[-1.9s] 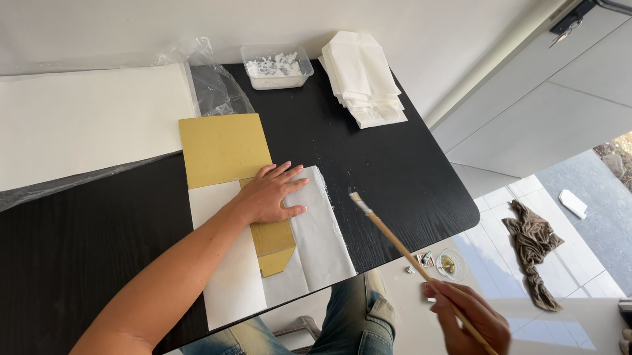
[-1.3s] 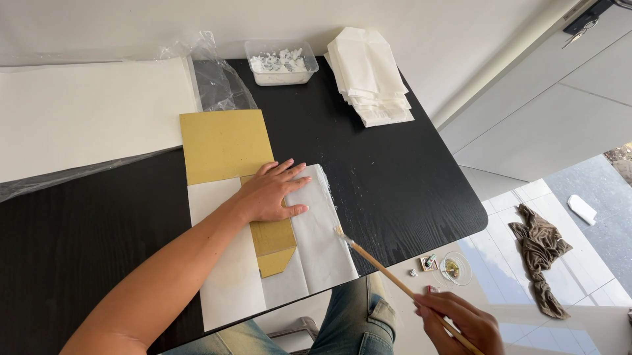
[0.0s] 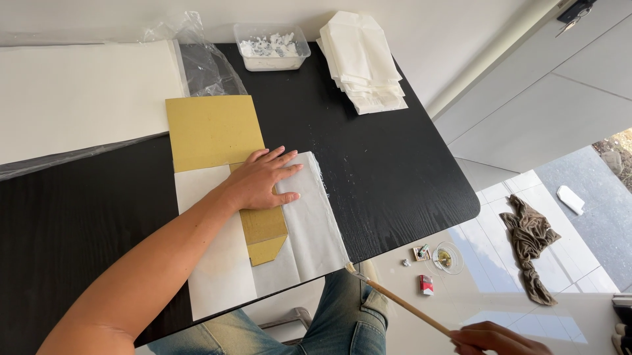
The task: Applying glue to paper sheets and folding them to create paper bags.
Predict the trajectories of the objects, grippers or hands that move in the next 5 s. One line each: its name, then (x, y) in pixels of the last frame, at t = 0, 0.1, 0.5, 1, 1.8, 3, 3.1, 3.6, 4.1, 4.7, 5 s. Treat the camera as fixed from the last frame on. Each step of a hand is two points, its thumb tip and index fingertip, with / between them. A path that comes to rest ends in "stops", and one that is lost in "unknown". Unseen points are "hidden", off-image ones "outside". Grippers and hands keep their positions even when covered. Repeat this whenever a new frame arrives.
wooden-handled glue brush: (423, 318) (431, 317) (420, 299) (432, 326) (375, 242) (365, 208) (358, 203) (381, 240) (411, 301) (387, 222) (361, 202)
right hand: (456, 346)/(447, 333) outside/(468, 334) (443, 305)/(427, 301) (490, 349)/(471, 349) (385, 264)/(381, 248) (374, 229)/(371, 215) (368, 224)/(364, 209) (391, 258)/(384, 245) (434, 334)/(424, 313) (398, 247)/(396, 233) (371, 221)/(365, 205)

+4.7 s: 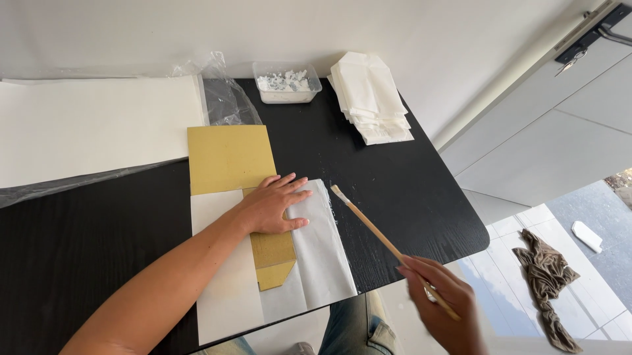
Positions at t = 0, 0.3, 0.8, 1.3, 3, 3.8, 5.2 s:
wooden-handled glue brush: (394, 250) (368, 230) (392, 264) (428, 339) (445, 322) outside (413, 293)
right hand: (406, 276)/(403, 262) (378, 249)/(373, 233) (405, 281)/(394, 271) outside outside outside (440, 304)/(423, 293)

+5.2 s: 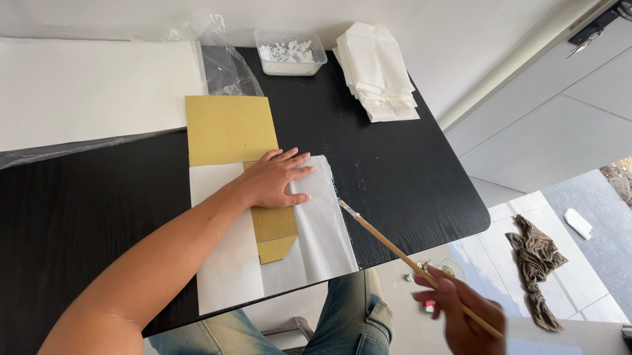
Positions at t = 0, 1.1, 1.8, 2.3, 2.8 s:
wooden-handled glue brush: (418, 269) (435, 291) (399, 243) (431, 303) (395, 198)
right hand: (445, 279)/(428, 269) (493, 294)/(471, 296) (419, 249)/(403, 247) (473, 304)/(457, 312) (415, 202)/(400, 203)

